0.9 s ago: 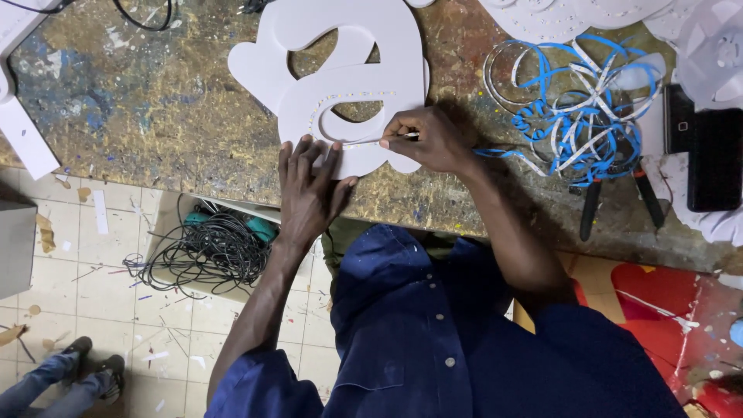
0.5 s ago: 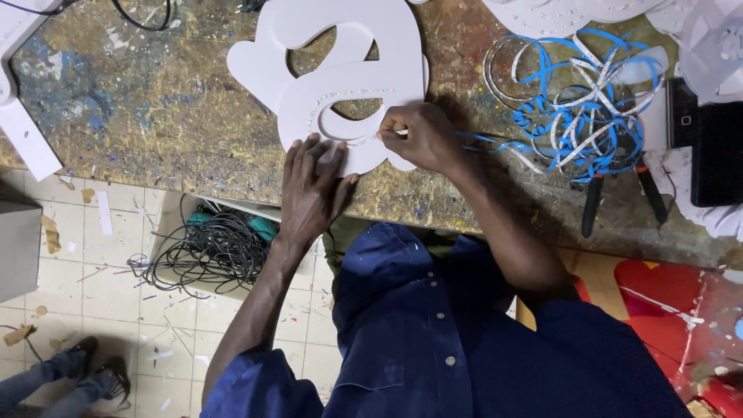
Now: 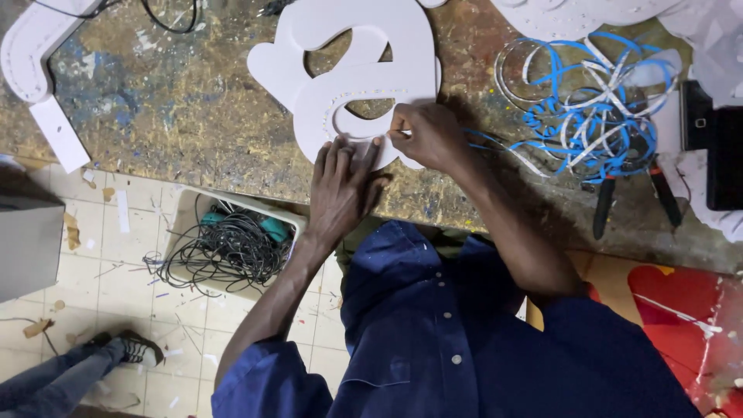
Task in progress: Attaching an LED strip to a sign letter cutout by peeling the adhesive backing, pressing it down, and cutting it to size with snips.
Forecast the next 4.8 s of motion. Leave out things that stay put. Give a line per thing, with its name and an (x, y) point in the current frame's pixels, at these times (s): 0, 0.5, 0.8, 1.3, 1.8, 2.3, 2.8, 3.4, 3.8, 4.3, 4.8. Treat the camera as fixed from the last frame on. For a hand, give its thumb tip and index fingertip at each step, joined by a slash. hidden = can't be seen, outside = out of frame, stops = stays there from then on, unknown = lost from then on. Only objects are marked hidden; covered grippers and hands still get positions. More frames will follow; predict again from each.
white letter a cutout with LEDs: (367, 84) (368, 84) (377, 87) (380, 87) (384, 88) (384, 99) (379, 108) (372, 126) stops
plain white letter a cutout: (319, 23) (319, 23) (319, 23) (319, 23) (319, 23) (340, 23) (353, 21) (328, 35) stops
left hand: (387, 177)/(376, 141) (378, 172)/(381, 136) (362, 172)/(371, 143) (372, 181)/(382, 148) (380, 155)/(372, 153) (378, 156)/(374, 154) (364, 164)/(359, 162) (365, 170)/(357, 165) (365, 171)/(355, 168) (366, 168)/(355, 168) (374, 164)/(356, 166)
right hand: (392, 134)/(401, 132) (408, 136)/(410, 133) (405, 150)/(403, 149) (404, 145)/(405, 141) (413, 130)/(413, 129) (408, 139)/(409, 133) (472, 95)/(469, 97) (387, 162)/(393, 162) (382, 168)/(391, 170) (386, 160)/(386, 163) (391, 160)/(390, 163)

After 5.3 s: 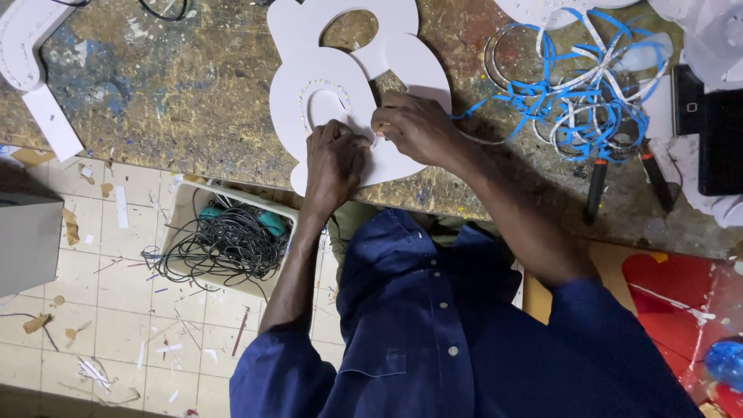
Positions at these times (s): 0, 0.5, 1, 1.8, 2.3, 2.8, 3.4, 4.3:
white letter a cutout with LEDs: (362, 107) (360, 104) (360, 114) (362, 121) (380, 129) (376, 119) stops
left hand: (363, 156)/(365, 149) (367, 153)/(369, 145) (367, 158)/(375, 142) (377, 199)/(368, 155) (347, 177)/(364, 142) (328, 179)/(340, 136) (337, 193)/(342, 136) (343, 191)/(344, 134)
right hand: (381, 130)/(380, 133) (374, 126)/(373, 127) (378, 108)/(389, 111) (380, 92)/(373, 97) (398, 104)/(402, 101) (398, 103)/(403, 98) stops

